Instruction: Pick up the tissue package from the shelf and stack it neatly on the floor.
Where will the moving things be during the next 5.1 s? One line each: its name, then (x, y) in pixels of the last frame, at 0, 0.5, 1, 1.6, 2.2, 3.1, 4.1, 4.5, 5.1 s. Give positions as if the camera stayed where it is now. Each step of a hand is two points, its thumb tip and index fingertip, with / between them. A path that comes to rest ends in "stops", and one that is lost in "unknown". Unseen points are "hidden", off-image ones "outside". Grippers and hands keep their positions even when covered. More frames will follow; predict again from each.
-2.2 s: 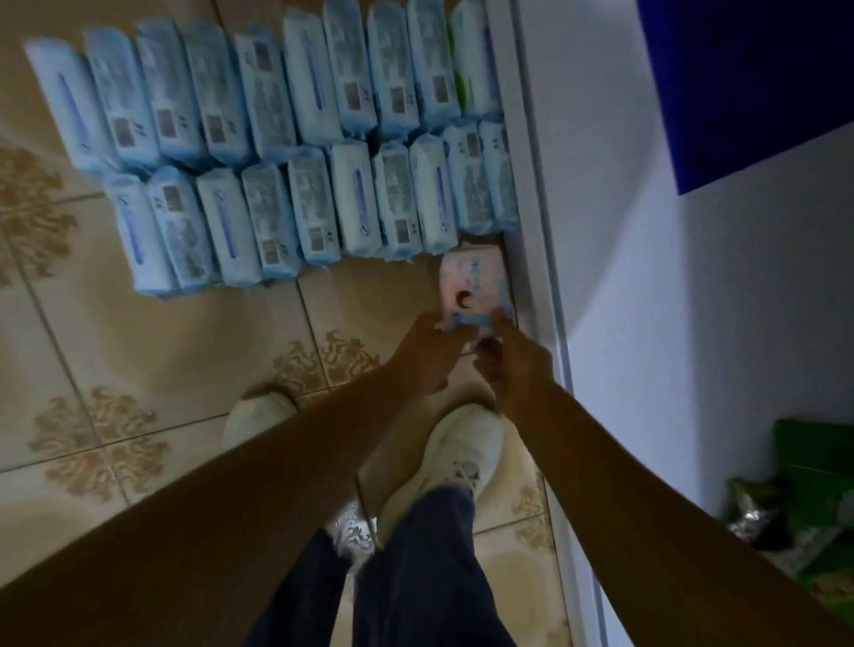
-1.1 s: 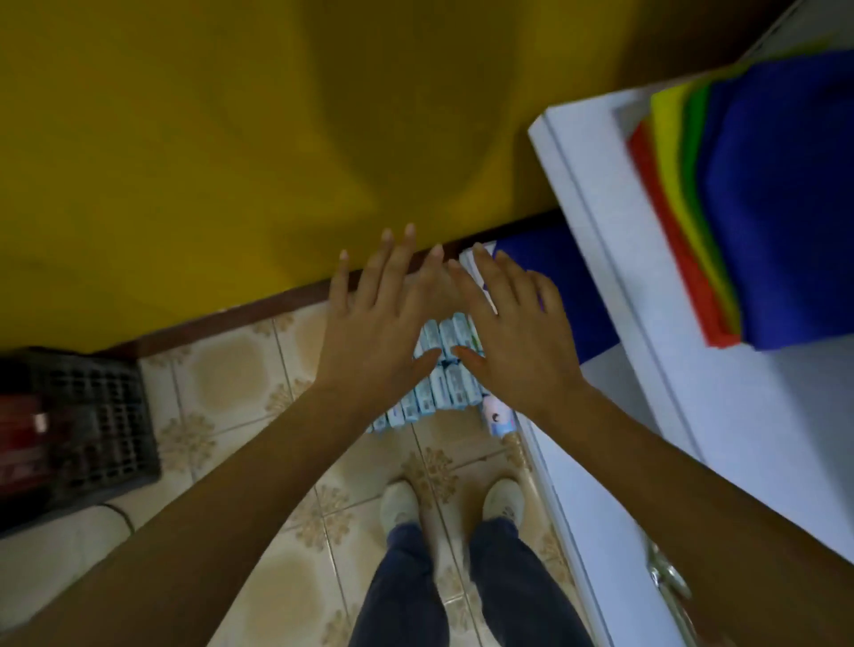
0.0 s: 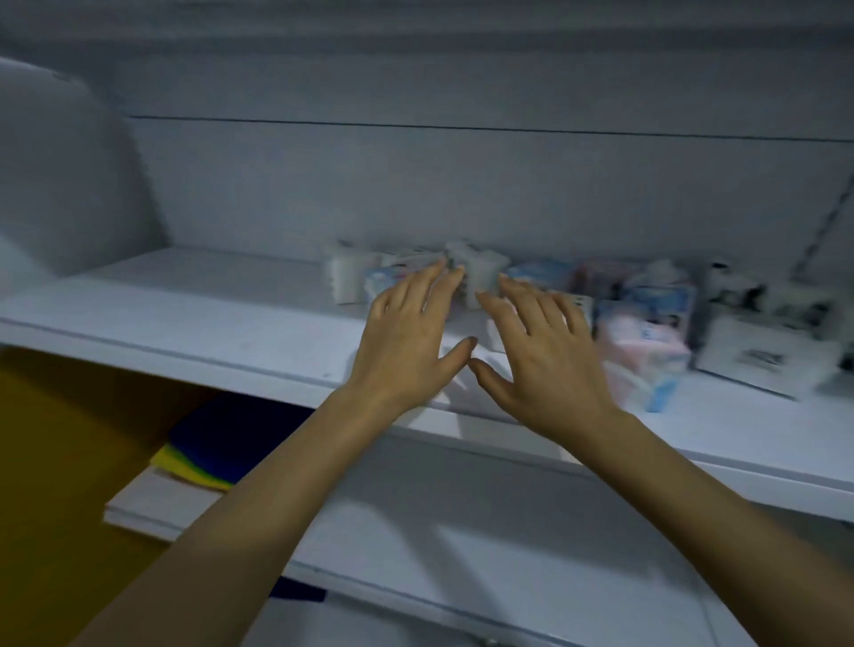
pink and blue tissue pack: (643, 360) (671, 352) (680, 355) (569, 327) (201, 559) outside outside stops
left hand: (475, 336)/(455, 272) (654, 324)/(633, 316) (700, 392)/(649, 308) (562, 338)/(504, 291) (69, 619)/(121, 578) outside outside outside/(9, 634) (297, 603)/(268, 478)
right hand: (477, 352)/(489, 297) (656, 356)/(646, 314) (689, 343)/(670, 322) (652, 336)/(643, 309) (195, 550)/(229, 523) outside outside outside (347, 626)/(329, 519)

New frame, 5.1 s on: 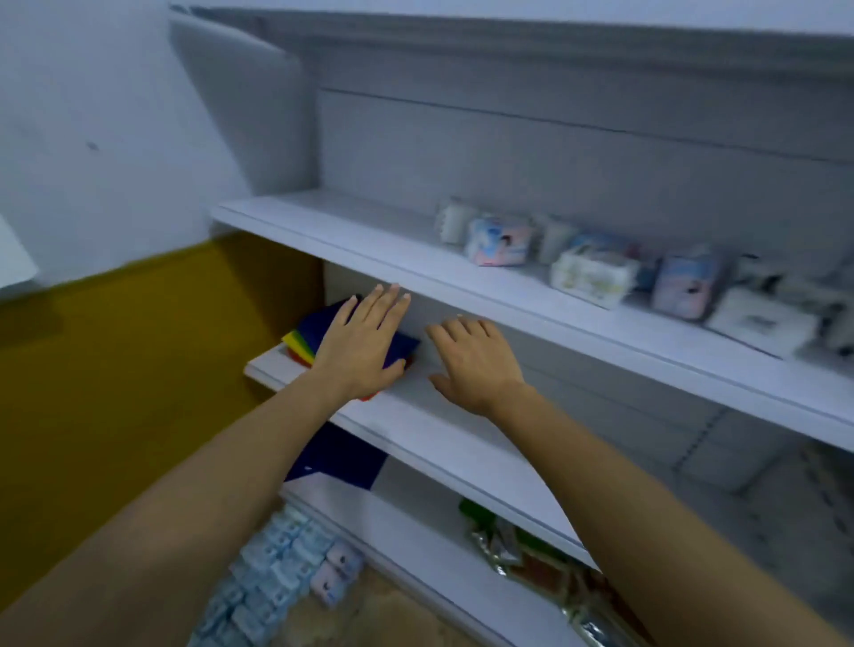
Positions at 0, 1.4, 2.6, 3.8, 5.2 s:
pink and blue tissue pack: (686, 283) (680, 279) (575, 303) (253, 520) (309, 614)
left hand: (413, 361)/(412, 294) (701, 286)/(684, 247) (581, 259)/(496, 267) (254, 513)/(242, 528) (310, 618)/(296, 624)
right hand: (438, 373)/(438, 323) (713, 286)/(726, 257) (582, 313)/(554, 308) (248, 543)/(254, 510) (316, 609)/(315, 622)

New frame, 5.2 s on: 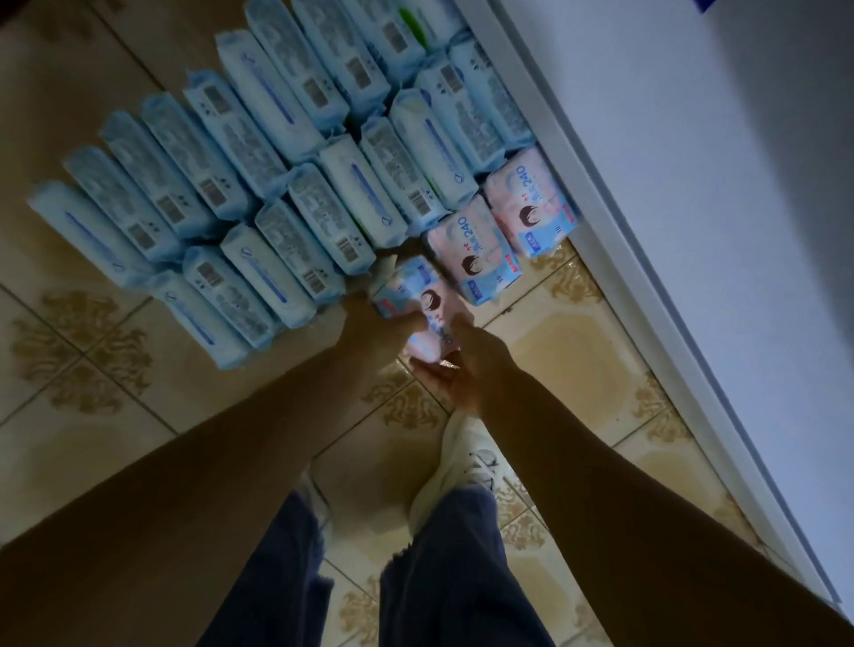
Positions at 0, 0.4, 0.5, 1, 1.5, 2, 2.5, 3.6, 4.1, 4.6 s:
left hand: (421, 317)/(387, 300) (399, 350)/(365, 286) (382, 362)/(361, 275) unknown
right hand: (441, 314)/(430, 327) (433, 339)/(471, 325) (432, 367)/(494, 307) unknown

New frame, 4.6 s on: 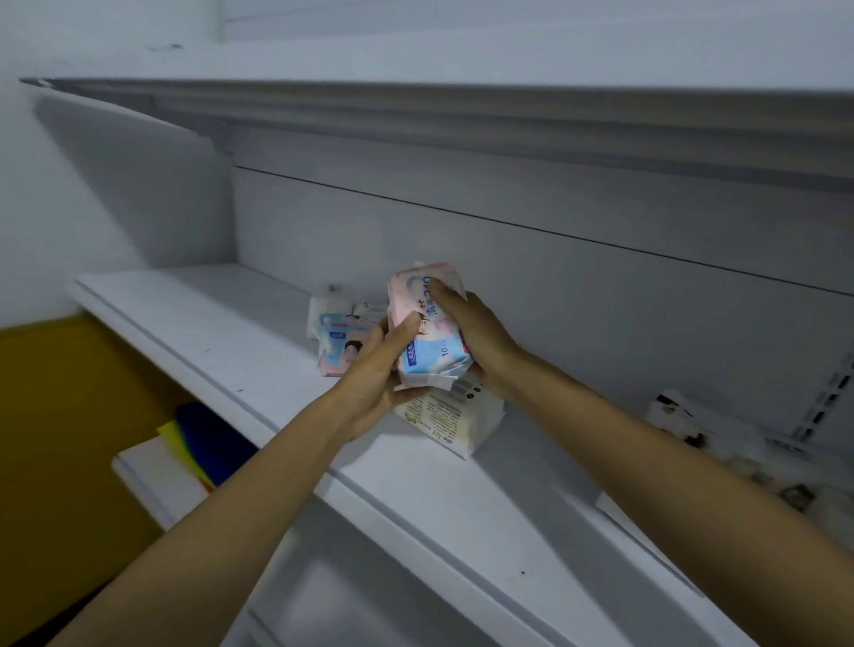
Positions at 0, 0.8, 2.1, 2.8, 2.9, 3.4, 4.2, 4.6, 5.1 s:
pink and blue tissue pack: (428, 324) outside outside outside stops
left hand: (424, 319)/(425, 321) outside outside outside outside outside (351, 400)/(356, 322) (452, 397)/(454, 342) (462, 451)/(486, 379)
right hand: (420, 287)/(418, 302) outside outside outside outside outside (409, 411)/(407, 360) (511, 377)/(511, 340) (475, 381)/(473, 331)

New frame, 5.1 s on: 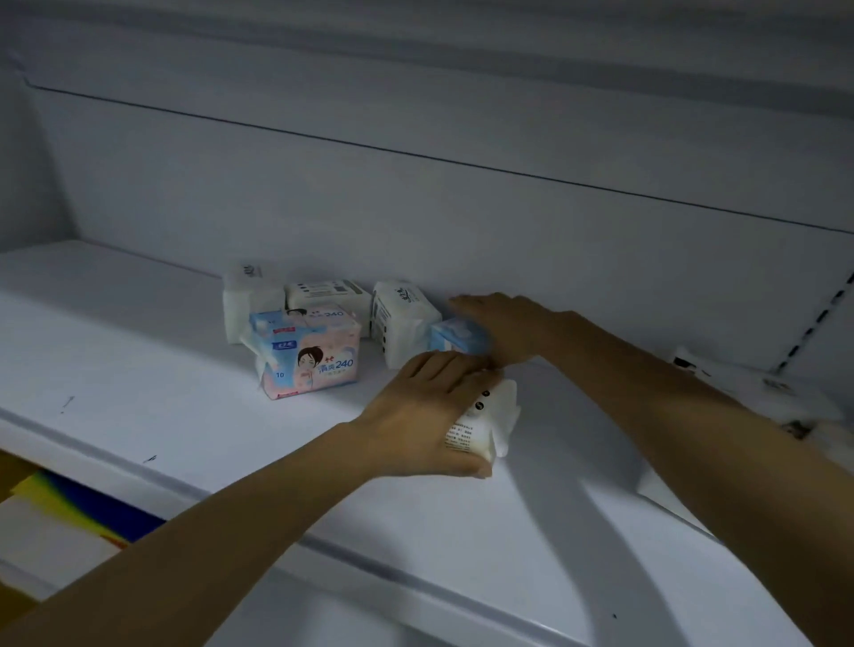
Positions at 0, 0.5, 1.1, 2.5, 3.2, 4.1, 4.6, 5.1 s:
pink and blue tissue pack: (460, 337) (541, 286) (651, 376) outside outside outside outside outside
white tissue pack with gold print: (474, 420) (507, 382) hidden hidden hidden hidden hidden hidden
left hand: (486, 469)/(492, 372) (533, 425)/(509, 360) (605, 295)/(638, 331) outside outside outside outside outside
right hand: (466, 369)/(449, 307) (538, 318)/(573, 263) (677, 323)/(604, 329) outside outside outside outside outside

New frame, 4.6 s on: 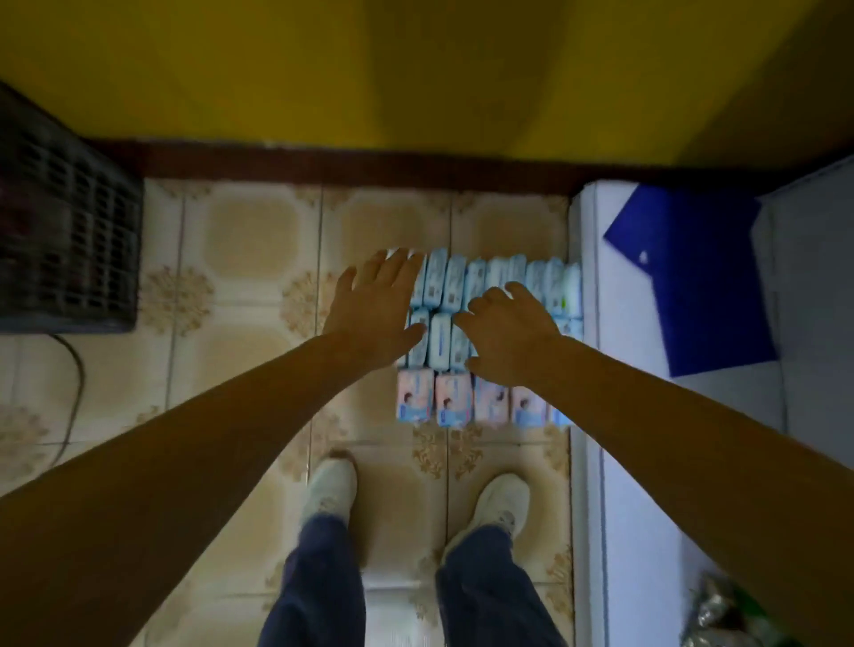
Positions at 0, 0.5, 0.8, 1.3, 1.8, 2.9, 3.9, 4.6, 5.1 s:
pink and blue tissue pack: hidden hidden hidden hidden hidden hidden hidden (347, 638) (359, 430)

